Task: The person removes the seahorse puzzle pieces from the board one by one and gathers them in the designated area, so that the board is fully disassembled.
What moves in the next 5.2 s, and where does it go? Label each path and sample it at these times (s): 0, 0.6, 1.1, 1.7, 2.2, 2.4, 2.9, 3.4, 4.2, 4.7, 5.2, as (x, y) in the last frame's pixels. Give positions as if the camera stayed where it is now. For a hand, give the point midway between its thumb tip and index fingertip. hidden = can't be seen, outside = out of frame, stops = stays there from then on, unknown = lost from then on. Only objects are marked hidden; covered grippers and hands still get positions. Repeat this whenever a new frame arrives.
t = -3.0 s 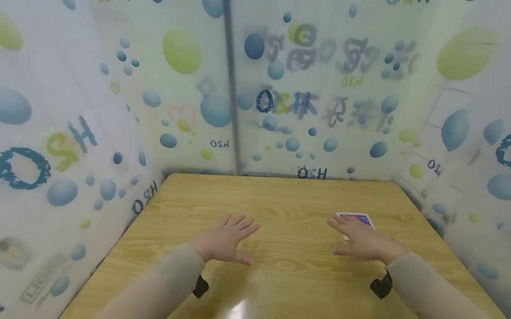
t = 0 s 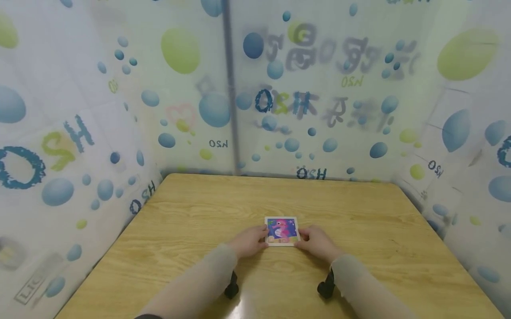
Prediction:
left hand: (265, 238) (262, 239) (261, 241) (275, 252) stops
right hand: (291, 241) (289, 240) (287, 241) (286, 241) (280, 228) (271, 224) (266, 225) stops

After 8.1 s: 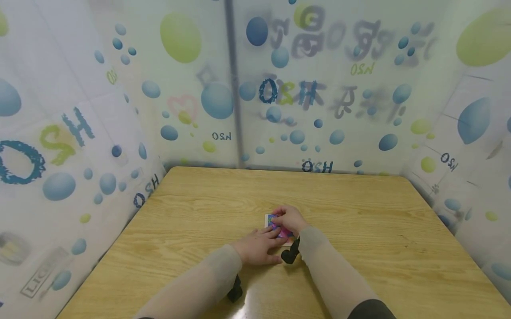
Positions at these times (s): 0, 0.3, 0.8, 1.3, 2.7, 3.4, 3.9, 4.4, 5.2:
blue-green puzzle piece: (271, 218) (272, 218) (272, 218) (272, 218) (293, 211) (316, 211) (322, 214) stops
right hand: (268, 218) (268, 217) (268, 217) (268, 217) (288, 209) (313, 210) (319, 214) (319, 215) (295, 209)

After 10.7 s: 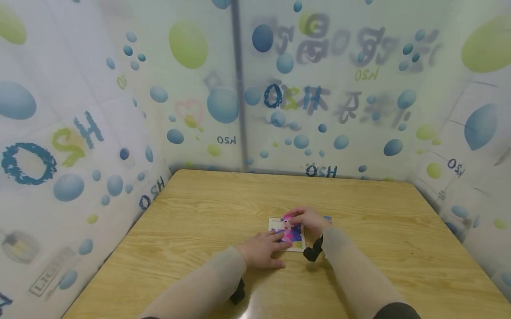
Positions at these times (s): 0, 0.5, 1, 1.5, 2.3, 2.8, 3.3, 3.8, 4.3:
pink seahorse-head puzzle piece: (287, 218) (309, 215) (328, 217) (339, 219) (341, 220) stops
right hand: (283, 219) (303, 214) (322, 216) (333, 220) (336, 222) (338, 221) (327, 214) (305, 213) (289, 221)

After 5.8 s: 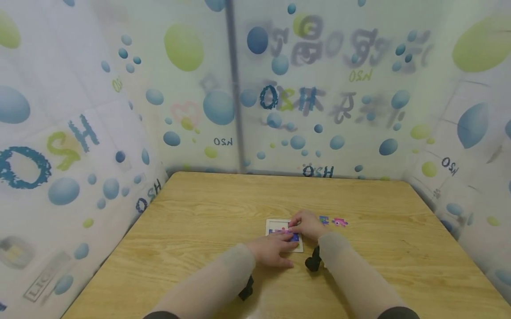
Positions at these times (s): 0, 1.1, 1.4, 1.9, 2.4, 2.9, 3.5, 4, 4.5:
right hand: (285, 230) (286, 230) (285, 230) (285, 226) (285, 226) (285, 226) (285, 225) (286, 225) (290, 219)

